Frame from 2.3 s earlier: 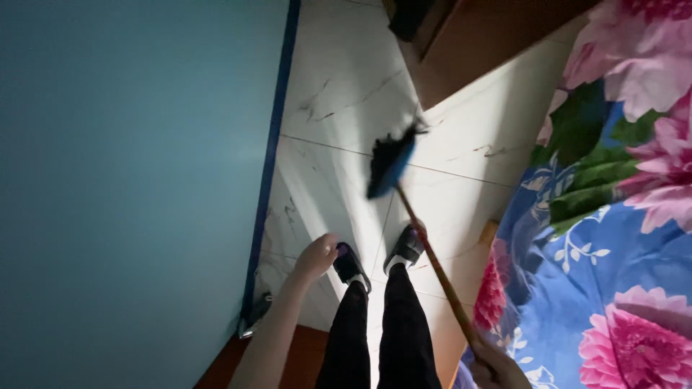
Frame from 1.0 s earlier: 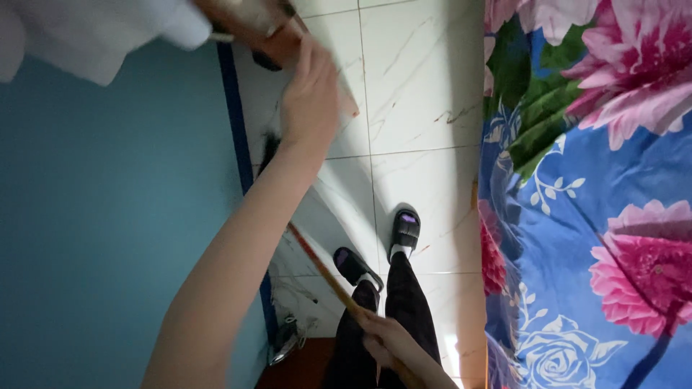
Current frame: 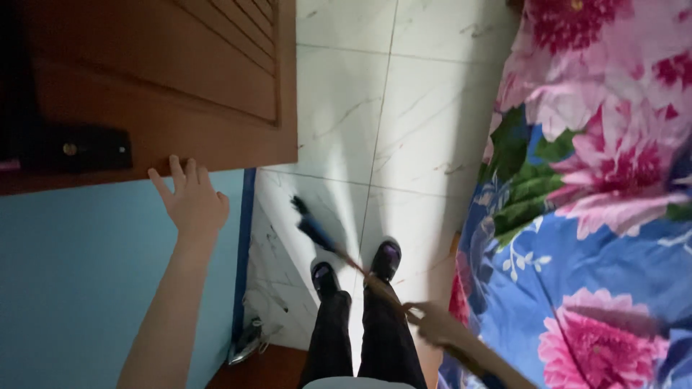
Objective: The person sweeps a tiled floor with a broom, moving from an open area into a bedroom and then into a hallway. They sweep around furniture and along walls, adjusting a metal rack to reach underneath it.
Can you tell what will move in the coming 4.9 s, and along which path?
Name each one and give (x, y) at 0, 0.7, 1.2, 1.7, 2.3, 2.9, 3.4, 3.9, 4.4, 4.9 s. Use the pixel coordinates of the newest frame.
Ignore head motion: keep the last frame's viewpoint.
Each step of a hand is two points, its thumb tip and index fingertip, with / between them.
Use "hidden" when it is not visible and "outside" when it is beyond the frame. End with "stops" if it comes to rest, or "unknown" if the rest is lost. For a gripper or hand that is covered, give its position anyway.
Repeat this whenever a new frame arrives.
broom with blue head and yellow-red handle: (373, 283) (383, 108) (376, 115) (402, 251) (380, 183) (443, 234) (458, 112) outside outside outside
brown wooden panel door with black lock: (157, 86) (117, 73) (117, 48) (157, 45) (186, 34) (182, 7) (179, 4) (155, 53) stops
left hand: (212, 189)/(196, 168) (244, 148)/(238, 138) (263, 163)/(257, 149) (272, 162)/(267, 140) (295, 161)/(291, 156) (338, 123)/(330, 119) (334, 121)/(324, 124) (367, 95)/(359, 99) (352, 75)/(345, 79) (337, 44)/(332, 48)
right hand: (410, 322)/(401, 306) (399, 160)/(404, 159) (379, 153)/(387, 145) (369, 354)/(375, 362) (354, 197)/(354, 200) (403, 284)/(407, 289) (422, 122)/(424, 132) (430, 21)/(427, 29) (484, 38)/(484, 47) outside

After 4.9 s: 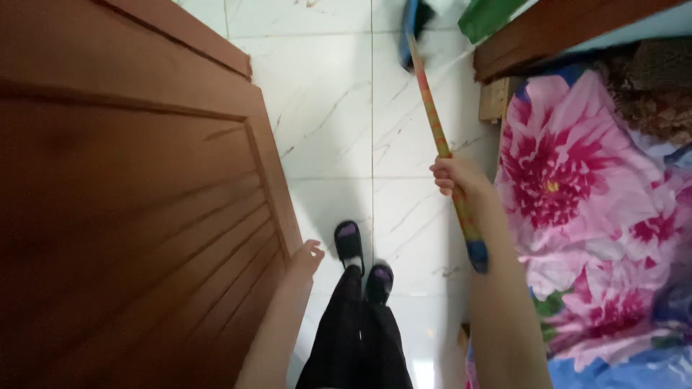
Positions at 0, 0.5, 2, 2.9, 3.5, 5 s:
broom with blue head and yellow-red handle: (434, 121) (440, 258) (322, 169) (406, 238) (376, 101) outside
brown wooden panel door with black lock: (135, 211) (135, 211) (104, 232) (166, 262) (220, 274) (220, 274)
left hand: (322, 251)/(317, 243) (319, 261)/(318, 252) (294, 258)/(289, 251) (308, 212)/(276, 206) (330, 214)/(322, 216) (267, 114)/(268, 118)
right hand: (431, 168)/(436, 167) (422, 311)/(424, 314) (323, 183)/(328, 189) (501, 267)/(509, 265) (414, 103)/(416, 101) outside

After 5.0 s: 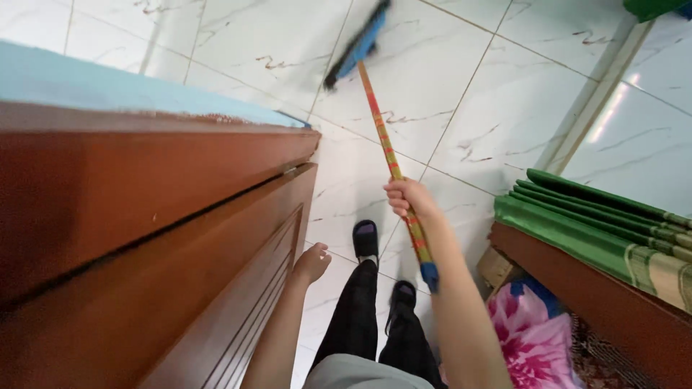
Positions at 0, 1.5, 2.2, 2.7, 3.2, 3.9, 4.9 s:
broom with blue head and yellow-red handle: (385, 140) (557, 206) (547, 57) (494, 180) outside (429, 38) outside
left hand: (327, 257)/(325, 249) (445, 189)/(435, 183) (429, 179)/(419, 175) (388, 152)/(383, 150) (371, 133)/(368, 132) (385, 126)/(376, 128) (610, 45)/(589, 45)
right hand: (389, 189)/(395, 188) (542, 288)/(542, 285) (550, 137)/(553, 146) (475, 196)/(477, 200) (415, 19)/(419, 19) (452, 64)/(444, 66) outside

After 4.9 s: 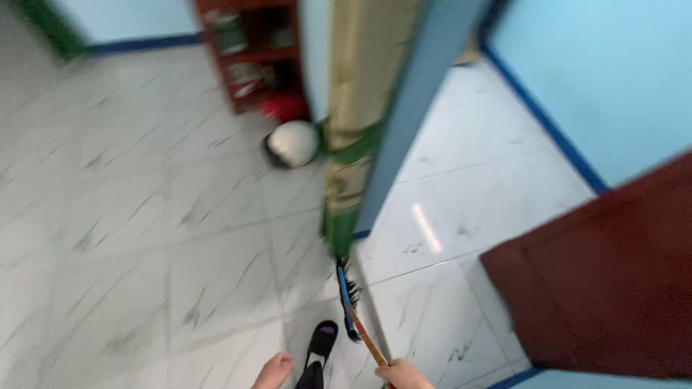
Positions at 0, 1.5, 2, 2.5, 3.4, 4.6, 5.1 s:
broom with blue head and yellow-red handle: (365, 337) (501, 89) (472, 17) outside (374, 8) (371, 17) (374, 1)
left hand: (295, 362)/(292, 358) (440, 133)/(436, 137) (423, 68)/(418, 73) (419, 36)/(413, 44) (384, 35)/(381, 41) (411, 40)/(409, 47) (406, 36)/(405, 43)
right hand: (380, 370)/(385, 381) (510, 97)/(508, 104) (493, 23)/(481, 31) outside (382, 9)/(382, 11) (389, 6)/(384, 13) outside

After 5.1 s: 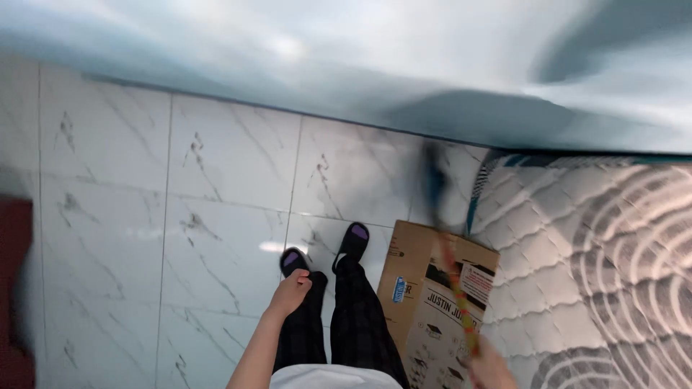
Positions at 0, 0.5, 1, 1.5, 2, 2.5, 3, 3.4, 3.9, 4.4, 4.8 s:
broom with blue head and yellow-red handle: (454, 279) (288, 226) (293, 225) (267, 295) (240, 242) (308, 235) (147, 219) (251, 259) (248, 335) (183, 288) (300, 368)
left hand: (308, 283)/(308, 276) (273, 311)/(273, 307) (250, 330)/(252, 321) (230, 339)/(233, 331) (238, 331)/(243, 323) (229, 333)/(233, 326) (259, 349)/(264, 341) (247, 377)/(249, 369) outside (268, 374)/(270, 367) outside/(284, 385)
right hand: (469, 353)/(465, 334) (277, 273)/(290, 274) (335, 300)/(336, 277) (263, 319)/(267, 316) (270, 293)/(278, 284) (308, 247)/(309, 248) (173, 245)/(175, 237) (289, 320)/(295, 304) (247, 338)/(247, 341) (235, 315)/(233, 306) (325, 356)/(328, 354)

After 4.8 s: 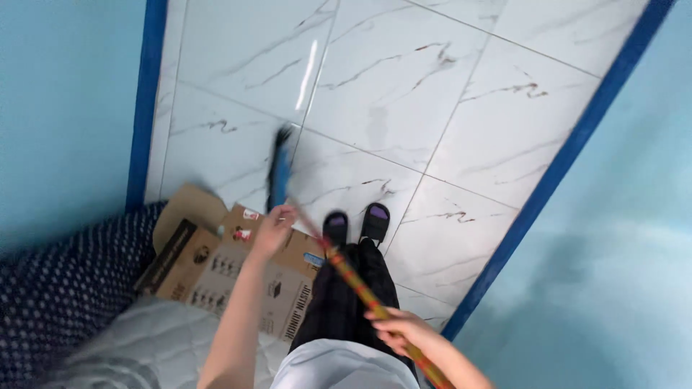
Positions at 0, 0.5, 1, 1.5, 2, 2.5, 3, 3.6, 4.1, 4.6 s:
broom with blue head and yellow-red handle: (344, 268) (459, 164) (290, 240) (267, 105) (130, 198) (216, 162) (285, 141) (205, 110) outside (374, 39)
left hand: (291, 218)/(293, 212) (287, 253)/(288, 247) (257, 241)/(256, 237) (204, 238)/(205, 233) (189, 235)/(194, 232) (188, 243)/(196, 241) (196, 227)/(201, 224) (220, 177)/(222, 176) (230, 148)/(234, 149) (227, 142)/(230, 140)
right hand: (381, 325)/(372, 317) (480, 206)/(476, 203) (326, 272)/(333, 255) (289, 145)/(295, 124) (156, 210)/(165, 209) (246, 189)/(252, 184) (341, 215)/(342, 210) (235, 120)/(239, 123) outside (390, 123)/(395, 110)

